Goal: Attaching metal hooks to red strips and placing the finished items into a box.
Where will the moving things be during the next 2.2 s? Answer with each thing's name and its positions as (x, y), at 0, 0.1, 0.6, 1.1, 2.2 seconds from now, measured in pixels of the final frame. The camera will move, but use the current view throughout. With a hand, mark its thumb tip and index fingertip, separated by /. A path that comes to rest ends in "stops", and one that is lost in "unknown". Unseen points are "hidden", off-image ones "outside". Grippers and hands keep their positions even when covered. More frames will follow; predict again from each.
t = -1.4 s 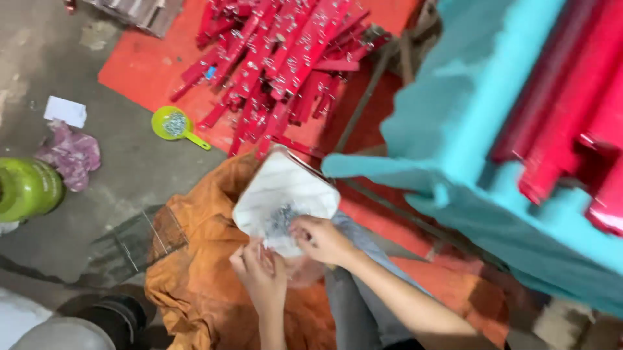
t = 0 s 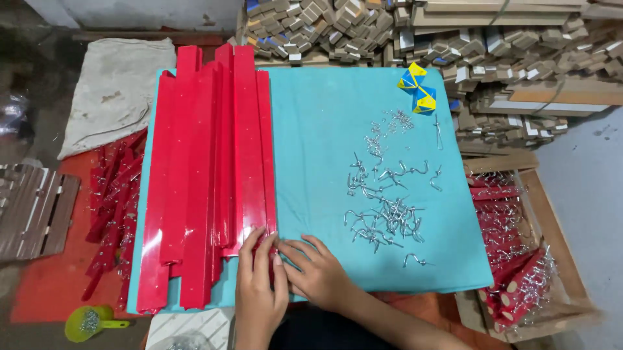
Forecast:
long red strip: (268, 165) (275, 168) (283, 174) (341, 175) (326, 182)
left hand: (275, 258)/(273, 234) (278, 249)/(276, 223) (260, 223)/(255, 197) (306, 228)/(302, 203) (340, 221)/(322, 186)
right hand: (278, 274)/(278, 261) (286, 278)/(282, 256) (320, 270)/(308, 251) (396, 269)/(383, 245) (385, 199)/(375, 188)

